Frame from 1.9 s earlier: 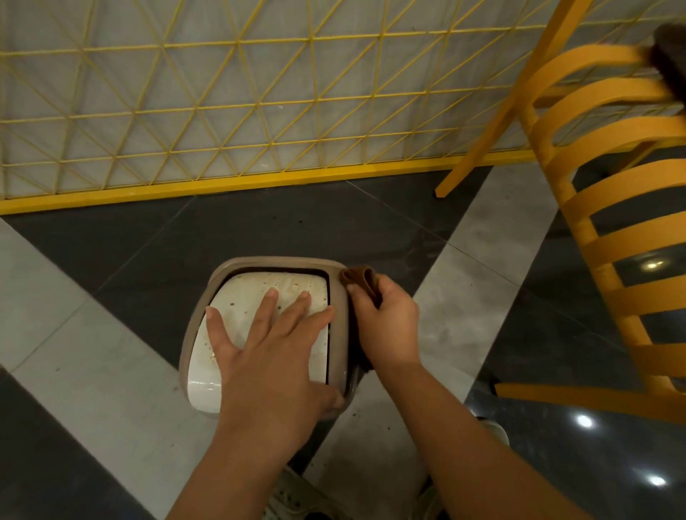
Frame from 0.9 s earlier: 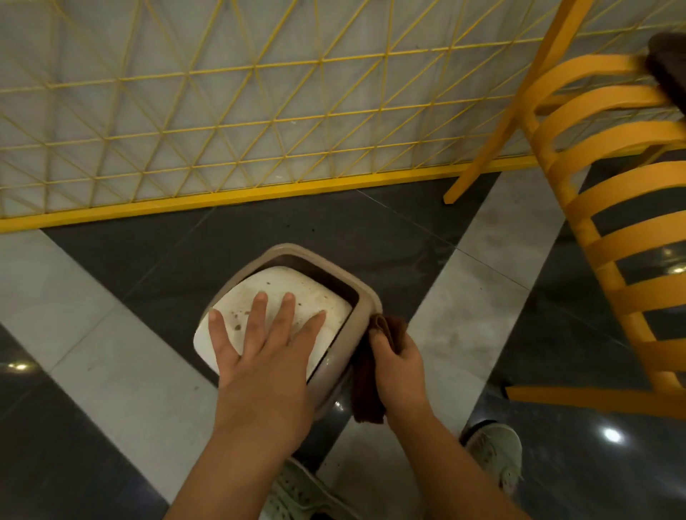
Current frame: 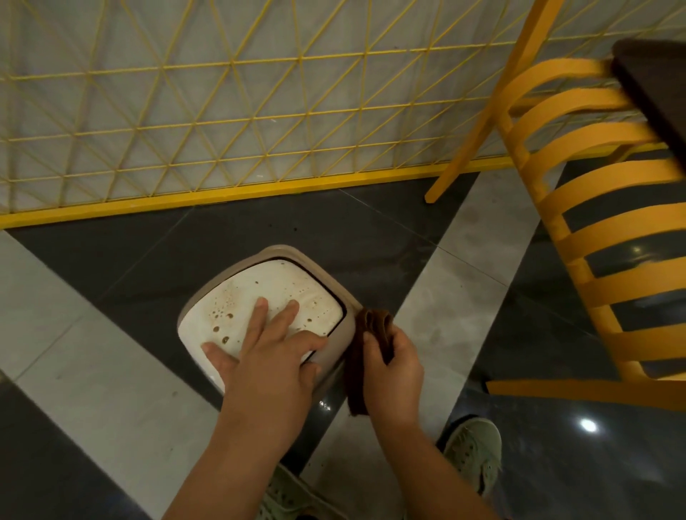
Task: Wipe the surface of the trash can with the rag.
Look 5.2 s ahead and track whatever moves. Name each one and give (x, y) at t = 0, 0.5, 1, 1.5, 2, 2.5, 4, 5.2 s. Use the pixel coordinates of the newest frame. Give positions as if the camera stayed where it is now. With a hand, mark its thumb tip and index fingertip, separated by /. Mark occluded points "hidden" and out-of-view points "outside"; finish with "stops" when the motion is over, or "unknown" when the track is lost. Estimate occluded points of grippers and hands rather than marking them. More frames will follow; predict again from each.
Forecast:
beige trash can with white swing lid: (270, 327) (266, 327) (256, 335) (256, 348) (269, 340) (292, 324) (306, 322) (311, 319)
dark brown rag: (366, 354) (346, 359) (365, 357) (325, 437) (336, 380) (370, 342) (372, 333) (354, 327)
left hand: (317, 355)/(331, 331) (318, 355)/(330, 342) (298, 372)/(306, 343) (264, 390)/(195, 313) (265, 382)/(212, 297) (290, 358)/(236, 274) (296, 336)/(250, 268) (297, 329)/(256, 265)
right hand: (368, 332)/(371, 319) (346, 330)/(341, 321) (356, 331)/(354, 326) (322, 405)/(333, 393) (332, 360)/(338, 354) (373, 321)/(374, 315) (375, 308)/(372, 312) (349, 312)/(350, 306)

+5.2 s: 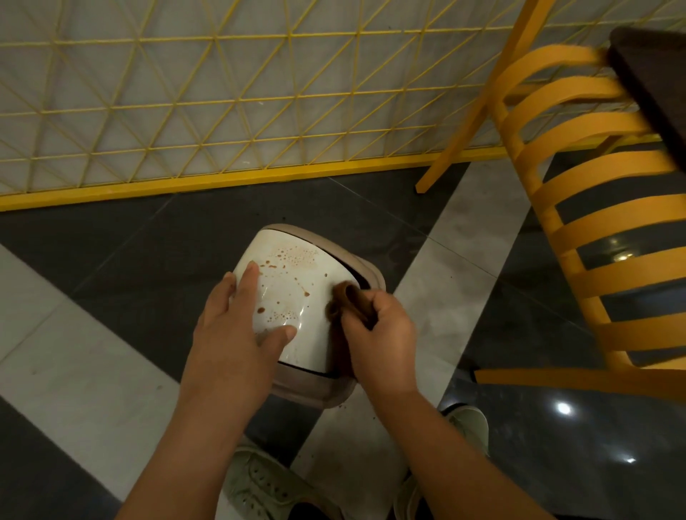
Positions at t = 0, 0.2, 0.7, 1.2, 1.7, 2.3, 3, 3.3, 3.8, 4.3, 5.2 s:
beige trash can with white swing lid: (303, 312) (304, 312) (305, 312) (305, 310) (306, 309) (302, 309) (319, 345) (323, 349) (323, 357) stops
dark brown rag: (347, 319) (331, 362) (336, 353) (328, 335) (349, 324) (389, 294) (408, 340) (369, 298) (407, 351) (404, 357) (339, 281)
left hand: (288, 322)/(245, 256) (286, 321)/(246, 256) (287, 320)/(246, 256) (287, 319)/(246, 254) (286, 320)/(248, 255) (283, 316)/(251, 248) (324, 332)/(283, 257) (323, 330)/(288, 254) (320, 336)/(302, 258) (324, 335)/(304, 256) (328, 335)/(305, 258)
right hand: (342, 304)/(344, 298) (326, 374)/(317, 359) (335, 357)/(327, 343) (340, 365)/(330, 317) (359, 338)/(346, 308) (397, 305)/(383, 272) (408, 329)/(408, 308) (372, 296)/(359, 272) (406, 345)/(399, 325) (402, 356)/(399, 330) (348, 296)/(339, 266)

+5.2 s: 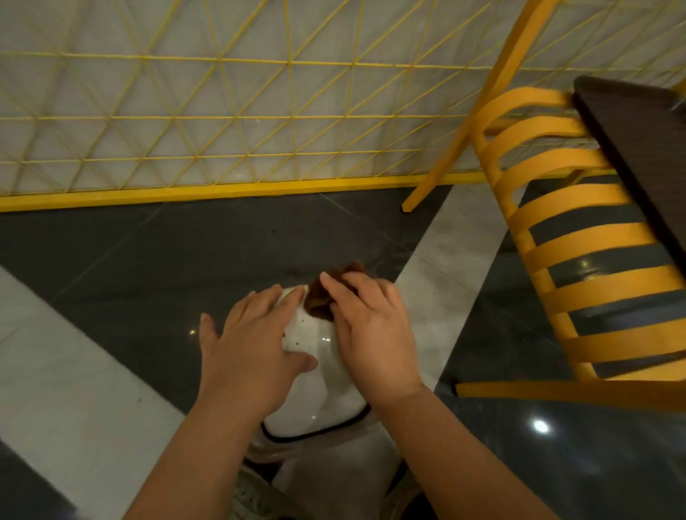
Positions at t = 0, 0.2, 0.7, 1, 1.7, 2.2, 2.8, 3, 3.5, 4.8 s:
beige trash can with white swing lid: (314, 367) (309, 368) (325, 361) (318, 368) (316, 369) (333, 344) (360, 346) (365, 341) (368, 341) (376, 340)
dark brown rag: (331, 293) (346, 340) (338, 290) (356, 285) (298, 342) (345, 282) (387, 322) (346, 357) (346, 372) (399, 352)
left hand: (320, 344)/(300, 270) (318, 343)/(298, 271) (331, 334)/(296, 267) (303, 383)/(284, 283) (304, 376)/(284, 285) (301, 348)/(297, 292) (316, 319)/(323, 277) (317, 318)/(325, 277) (323, 312)/(332, 275) (328, 314)/(332, 275)
right hand: (339, 307)/(332, 278) (362, 375)/(336, 342) (353, 309)/(335, 285) (365, 301)/(361, 266) (305, 372)/(290, 348) (347, 295)/(339, 271) (387, 338)/(381, 309) (351, 383)/(339, 351) (352, 401)/(337, 371) (390, 359)/(389, 339)

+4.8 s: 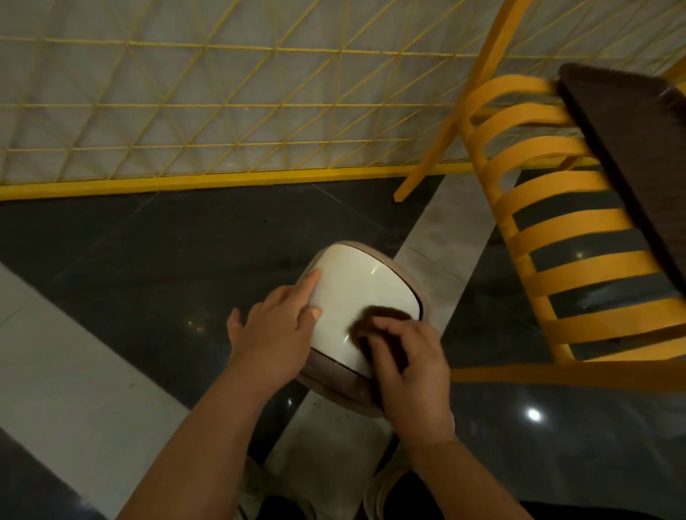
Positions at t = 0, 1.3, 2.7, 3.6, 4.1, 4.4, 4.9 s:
beige trash can with white swing lid: (358, 323) (355, 329) (285, 371) (294, 366) (277, 366) (266, 371) (270, 369)
dark brown rag: (378, 333) (428, 279) (348, 357) (335, 305) (363, 388) (328, 347) (339, 379)
left hand: (311, 298)/(315, 260) (323, 328)/(266, 283) (356, 396)/(253, 282) (357, 400)/(260, 277) (355, 414)/(297, 272) (343, 404)/(291, 275) (349, 415)/(292, 274)
right hand: (370, 340)/(368, 321) (431, 251)/(426, 234) (355, 377)/(342, 353) (345, 300)/(329, 285) (360, 380)/(360, 354) (327, 354)/(321, 322) (337, 387)/(334, 359)

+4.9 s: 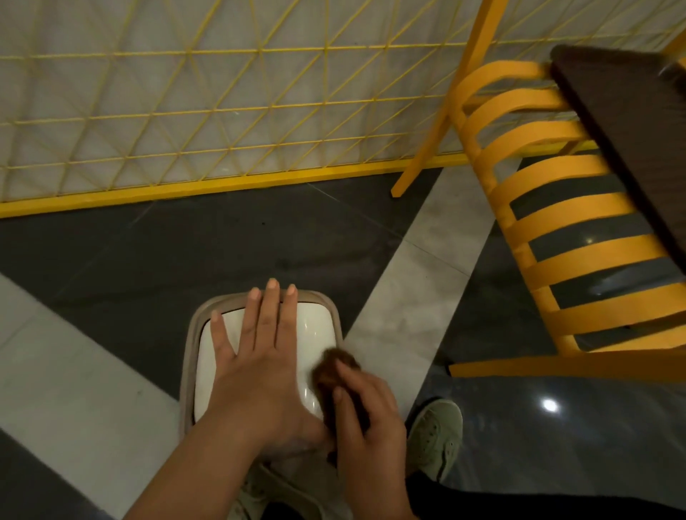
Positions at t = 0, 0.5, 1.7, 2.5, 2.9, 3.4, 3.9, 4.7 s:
beige trash can with white swing lid: (263, 373) (265, 370) (284, 343) (284, 371) (306, 347) (329, 330) (324, 339) (331, 337)
dark brown rag: (336, 381) (348, 385) (374, 342) (332, 351) (353, 312) (375, 384) (334, 327) (278, 314)
left hand: (346, 417)/(282, 276) (346, 425)/(282, 277) (264, 277)/(232, 244) (241, 332)/(234, 307) (260, 345)/(240, 321) (284, 334)/(260, 309) (251, 294)/(269, 252) (300, 265)/(301, 260)
right hand: (334, 389)/(329, 361) (342, 378)/(332, 363) (379, 314)/(374, 311) (343, 387)/(326, 356) (365, 341)/(342, 314) (384, 408)/(365, 385) (348, 352)/(329, 314) (290, 365)/(269, 329)

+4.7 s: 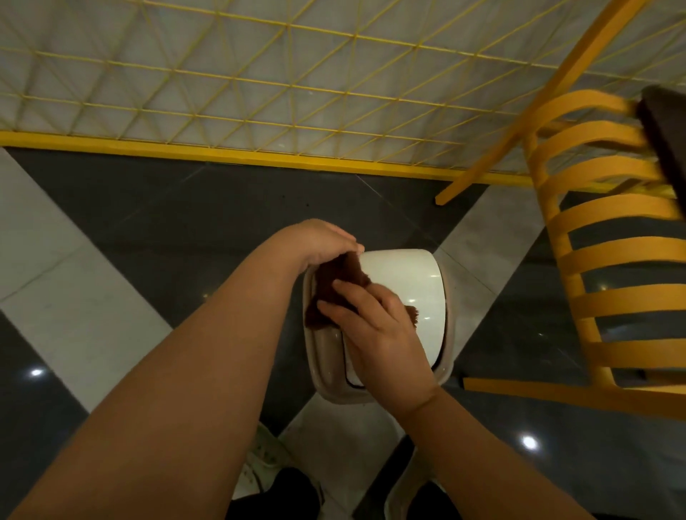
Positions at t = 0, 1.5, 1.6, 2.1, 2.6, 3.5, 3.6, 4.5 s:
beige trash can with white swing lid: (379, 324) (411, 328) (411, 328) (415, 326) (408, 320) (373, 282) (365, 275) (352, 264)
dark brown rag: (339, 291) (468, 356) (463, 368) (358, 450) (364, 418) (415, 371) (404, 359) (394, 358)
left hand: (364, 249)/(361, 245) (400, 354)/(365, 258) (397, 352)/(366, 258) (390, 351)/(367, 254) (386, 343)/(370, 247) (350, 297)/(333, 190) (343, 285)/(313, 185) (332, 274)/(297, 203)
right hand: (341, 341)/(329, 303) (475, 346)/(490, 319) (465, 363)/(480, 336) (369, 461)/(356, 426) (389, 398)/(388, 395) (431, 339)/(425, 331) (425, 328)/(421, 320) (416, 328)/(414, 318)

